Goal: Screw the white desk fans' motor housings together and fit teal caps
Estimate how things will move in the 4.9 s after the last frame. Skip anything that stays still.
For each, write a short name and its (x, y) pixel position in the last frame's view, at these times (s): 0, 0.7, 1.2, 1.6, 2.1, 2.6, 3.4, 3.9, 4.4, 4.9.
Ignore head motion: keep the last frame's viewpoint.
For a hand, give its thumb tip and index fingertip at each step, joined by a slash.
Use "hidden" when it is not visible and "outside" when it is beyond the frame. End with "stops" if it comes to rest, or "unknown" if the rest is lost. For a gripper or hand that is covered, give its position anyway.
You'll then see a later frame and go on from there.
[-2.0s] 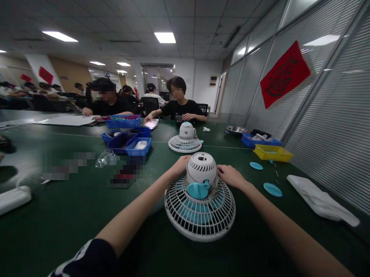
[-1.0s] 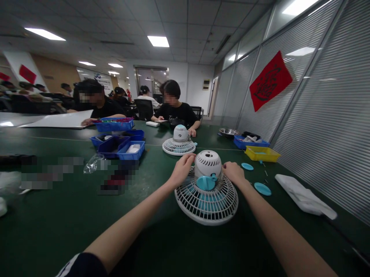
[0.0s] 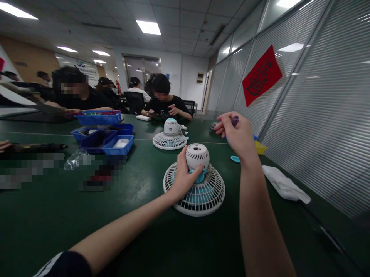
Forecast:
purple-handled screwdriver: (231, 122) (233, 122) (232, 128) (210, 134) (212, 125) (208, 128) (204, 129) (203, 128) stops
left hand: (200, 165)/(188, 146) (206, 171)/(186, 146) stops
right hand: (222, 112)/(218, 121) (229, 108)/(217, 120) (214, 122)/(217, 126) (199, 137)/(200, 139) (203, 128)/(206, 134) (200, 132)/(202, 137) (196, 136)/(201, 138) (198, 134)/(198, 137) (197, 133)/(201, 135) (200, 132)/(200, 135)

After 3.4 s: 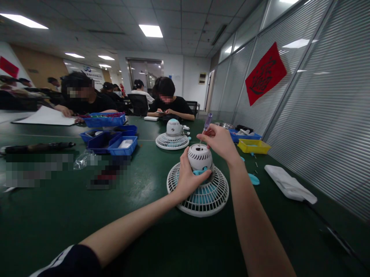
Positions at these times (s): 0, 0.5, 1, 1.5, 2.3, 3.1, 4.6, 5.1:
right hand: (198, 136)/(202, 137) (200, 133)/(199, 137) (199, 133)/(202, 135) (202, 132)/(201, 135) (203, 132)/(203, 134) (205, 133)/(204, 135) (203, 130)/(201, 135) (204, 129)/(206, 134)

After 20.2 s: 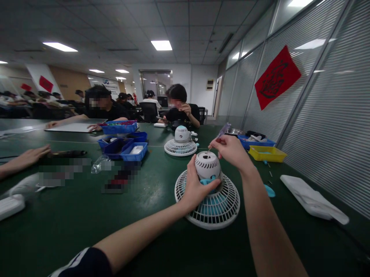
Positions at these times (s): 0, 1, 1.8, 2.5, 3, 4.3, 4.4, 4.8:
purple-handled screwdriver: (219, 137) (241, 151) (220, 155) (223, 152) (219, 149) stops
round teal cap: (206, 182) (206, 182) (205, 184) (196, 176) (202, 154) (207, 155) stops
left hand: (218, 180)/(196, 154) (198, 158)/(193, 168) (201, 182)/(199, 183) (191, 175)/(188, 179) (199, 154)/(196, 161) (196, 152)/(199, 155) (197, 154)/(200, 153) (197, 158)/(201, 152)
right hand: (212, 143)/(211, 147) (235, 155)/(225, 157) (209, 154)/(206, 158) (213, 153)/(209, 157) (212, 155)/(210, 154) (216, 154)/(215, 153) stops

